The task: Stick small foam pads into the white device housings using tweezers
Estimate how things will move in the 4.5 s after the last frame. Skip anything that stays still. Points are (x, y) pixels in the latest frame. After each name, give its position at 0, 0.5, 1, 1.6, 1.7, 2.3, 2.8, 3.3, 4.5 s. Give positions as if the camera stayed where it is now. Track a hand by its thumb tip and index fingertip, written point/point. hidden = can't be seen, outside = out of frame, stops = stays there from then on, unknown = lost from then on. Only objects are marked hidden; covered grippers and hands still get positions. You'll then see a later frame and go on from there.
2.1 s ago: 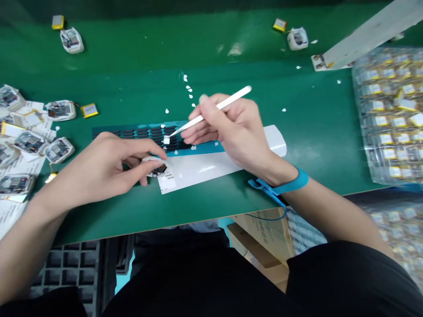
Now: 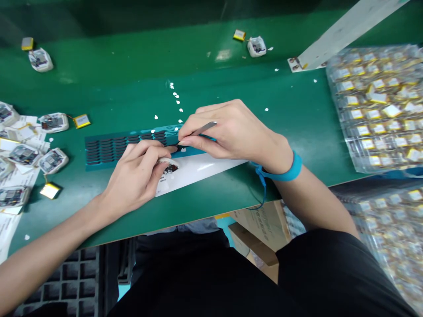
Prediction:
metal tweezers: (198, 132) (200, 128) (203, 122) (185, 176) (184, 175) (177, 185) (182, 185) (184, 185) (204, 183)
white device housing with battery: (167, 169) (166, 169) hidden (109, 127) (109, 131) (125, 139) (126, 139) (128, 139) (141, 149)
left hand: (169, 160)/(177, 160) (167, 157)/(173, 161) (19, 81)/(51, 92) (132, 132)/(112, 140) (131, 133)/(112, 146) (136, 139)/(119, 148) (136, 142)/(119, 148) (136, 141)/(120, 150) (145, 152)/(126, 161)
right hand: (182, 143)/(184, 145) (186, 143)/(183, 147) (191, 123)/(175, 123) (174, 171)/(160, 178) (173, 172)/(160, 177) (172, 184)/(157, 190) (178, 180)/(160, 175) (176, 180)/(158, 172) (185, 180)/(175, 180)

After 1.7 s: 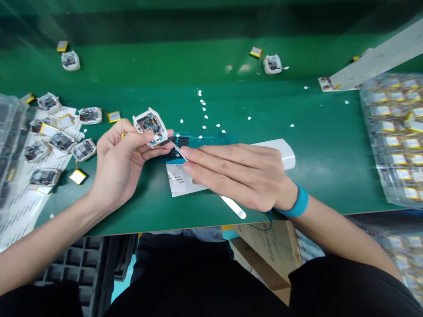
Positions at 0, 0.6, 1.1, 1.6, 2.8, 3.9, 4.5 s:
metal tweezers: (206, 179) (199, 188) (205, 188) (207, 188) (229, 189) (230, 185) (228, 180)
white device housing with battery: (151, 128) (158, 137) (157, 137) (158, 137) (165, 148) (168, 138) (167, 137)
left hand: (162, 131)/(143, 142) (165, 138)/(149, 144) (166, 141)/(150, 144) (165, 140)/(151, 146) (171, 151)/(153, 157) (182, 145)/(170, 135) (182, 142)/(166, 136)
right hand: (196, 174)/(183, 177) (194, 185)/(179, 189) (200, 183)/(184, 175) (198, 182)/(184, 172) (208, 184)/(199, 182) (205, 173)/(194, 169) (205, 168)/(193, 165)

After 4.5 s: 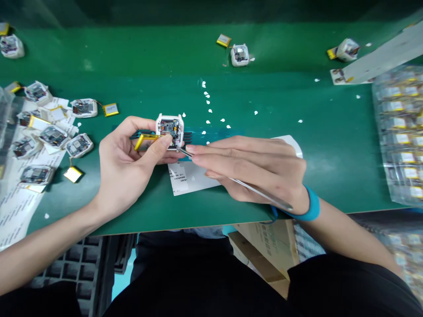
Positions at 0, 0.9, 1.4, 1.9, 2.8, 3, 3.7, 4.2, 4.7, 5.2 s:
metal tweezers: (235, 180) (237, 173) (232, 177) (222, 178) (213, 169) (210, 175) (225, 175) (232, 168) (243, 134) (210, 179)
white device housing with battery: (170, 132) (165, 127) (60, 37) (41, 46) stops
white device housing with battery: (11, 46) (11, 46) (11, 46) (94, 98) (183, 153) (176, 154) (180, 165) (179, 165) (178, 158) (180, 161)
left hand: (185, 138)/(167, 131) (182, 136)/(163, 127) (108, 58)/(96, 44) unknown
right hand: (209, 167)/(197, 164) (213, 164)/(194, 164) (216, 159)/(199, 158) (212, 166)/(197, 158) (202, 150)/(193, 144) (210, 149)/(191, 149) (206, 154)/(192, 153) (202, 159)/(193, 156) (228, 125)/(212, 108) (216, 153)/(198, 149)

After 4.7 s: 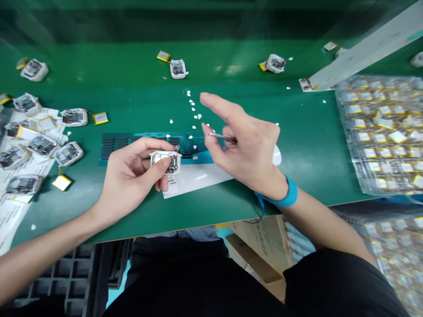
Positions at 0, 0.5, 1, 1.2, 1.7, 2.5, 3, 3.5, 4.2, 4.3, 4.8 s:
metal tweezers: (223, 137) (197, 181) (204, 179) (201, 182) (188, 186) (203, 166) (252, 120) (223, 139) (206, 142) (207, 142) (203, 139)
white device housing with battery: (166, 162) (168, 165) (169, 170) (170, 170) (170, 172) (172, 170) (174, 173) (171, 170) (175, 198) stops
left hand: (178, 159)/(180, 152) (180, 161)/(176, 155) (180, 166)/(177, 166) (182, 169)/(178, 166) (183, 162)/(176, 166) (180, 170)/(173, 172) (189, 173)/(197, 171) (180, 167)/(187, 162) (181, 195)/(180, 195) stops
right hand: (210, 130)/(194, 115) (201, 155)/(185, 153) (189, 158)/(181, 145) (196, 157)/(180, 155) (193, 166)/(181, 161) (182, 167)/(178, 159) (219, 115)/(201, 146) (204, 132)/(200, 148) (192, 139)/(193, 156) (192, 140)/(193, 156) (194, 130)/(192, 151)

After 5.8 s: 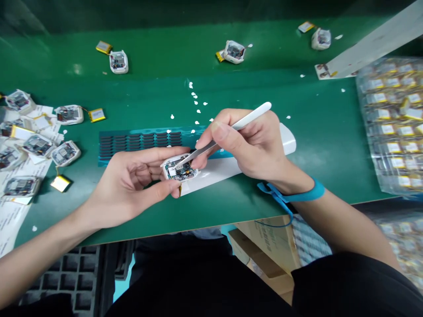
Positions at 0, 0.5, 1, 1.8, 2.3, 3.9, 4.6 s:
metal tweezers: (223, 135) (223, 137) (232, 122) (231, 140) (240, 119) hidden (208, 191)
white device housing with battery: (180, 167) (178, 168) (173, 164) (182, 167) (111, 94) (179, 167) (152, 139)
left hand: (183, 184)/(199, 151) (178, 174)/(195, 153) (180, 161)/(186, 157) (183, 162)/(191, 162) (131, 110)/(124, 105) (177, 171)/(188, 172) (166, 139)/(148, 150)
right hand: (212, 130)/(205, 150) (208, 134)/(202, 153) (217, 122)/(215, 147) (206, 151)/(202, 154) (225, 122)/(201, 123) unknown

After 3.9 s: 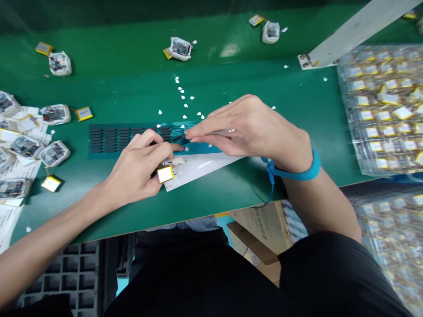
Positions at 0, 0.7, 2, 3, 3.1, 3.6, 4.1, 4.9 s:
metal tweezers: hidden (195, 182) (198, 202) (209, 177) (200, 169) (190, 176) (189, 172) (182, 163)
white device housing with battery: (171, 162) (130, 135) (142, 143) (119, 106) (101, 73) (30, 62) stops
white device housing with battery: (59, 63) (59, 63) (59, 63) (59, 63) (59, 63) (59, 63) outside (156, 155)
left hand: (168, 166)/(178, 167) (153, 134)/(135, 146) (159, 146)/(149, 154) (149, 116)/(131, 101) (127, 94)/(108, 70) (41, 77)/(20, 53) (38, 85)/(7, 63) (181, 150)/(148, 157)

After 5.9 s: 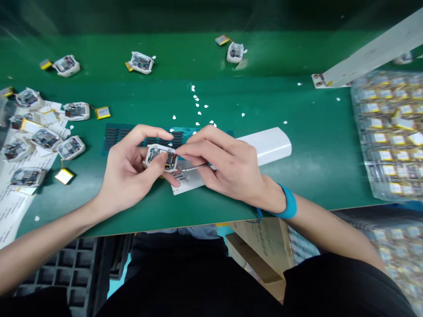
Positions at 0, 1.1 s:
metal tweezers: (197, 166) (206, 189)
white device housing with battery: (162, 158) (170, 172)
left hand: (183, 155)/(177, 145) (189, 167)/(188, 168)
right hand: (194, 153)/(181, 153) (199, 155)/(190, 156)

